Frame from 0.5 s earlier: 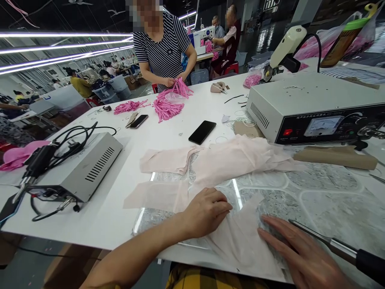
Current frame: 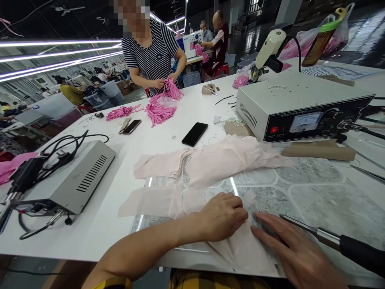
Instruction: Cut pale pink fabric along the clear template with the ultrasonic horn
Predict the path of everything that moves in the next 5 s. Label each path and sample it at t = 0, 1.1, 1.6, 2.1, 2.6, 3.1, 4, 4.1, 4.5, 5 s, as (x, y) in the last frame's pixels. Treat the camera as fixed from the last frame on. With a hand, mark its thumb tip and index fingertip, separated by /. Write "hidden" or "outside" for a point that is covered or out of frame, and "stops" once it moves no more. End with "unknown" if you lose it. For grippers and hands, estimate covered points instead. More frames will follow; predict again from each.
left hand: (245, 220)/(243, 220) (236, 220)/(239, 223) (237, 220)/(237, 223) (239, 219)/(238, 223) (237, 219)/(239, 224) (238, 218)/(239, 223) (236, 216)/(238, 221) (235, 216)/(238, 221) (233, 218)/(237, 222) (237, 219)/(235, 224)

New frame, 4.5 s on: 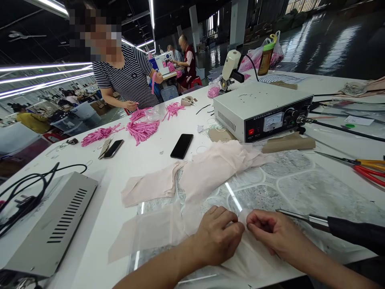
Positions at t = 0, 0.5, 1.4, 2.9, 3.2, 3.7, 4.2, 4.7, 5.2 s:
left hand: (238, 229)/(242, 232) (241, 230)/(241, 235) (242, 231)/(243, 236) (239, 226)/(243, 233) (246, 232)/(249, 227) (241, 225)/(246, 219) (243, 233)/(250, 226) (241, 233)/(246, 228) (239, 234)/(247, 229)
right hand: (244, 224)/(253, 235) (248, 231)/(258, 240) (250, 230)/(253, 239) (247, 221)/(253, 235) (252, 217)/(249, 222) (272, 257)/(250, 246) (269, 255)/(252, 244) (272, 267)/(260, 244) (280, 265)/(258, 247)

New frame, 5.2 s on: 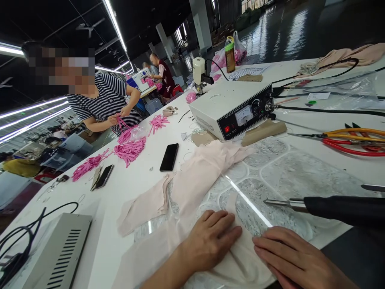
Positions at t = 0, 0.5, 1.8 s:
right hand: (276, 262)/(252, 249) (254, 229)/(234, 215) (249, 215)/(226, 202)

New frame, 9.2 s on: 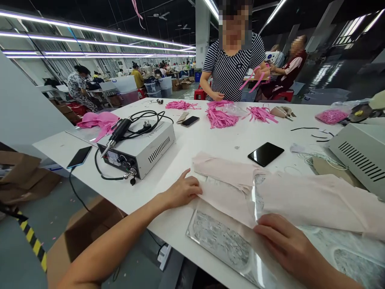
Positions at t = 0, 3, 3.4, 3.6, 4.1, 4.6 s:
small sheer pale pink fabric piece: (227, 199) (292, 232) (280, 245) (298, 242) (313, 249) (317, 250)
left hand: (197, 192)/(200, 197) (252, 230)/(257, 240) (228, 237)/(230, 244) (300, 276)/(308, 277) (289, 273)/(313, 277) (300, 279)/(316, 280)
right hand: (265, 231)/(254, 232) (357, 254)/(333, 243) outside outside/(357, 284) outside outside

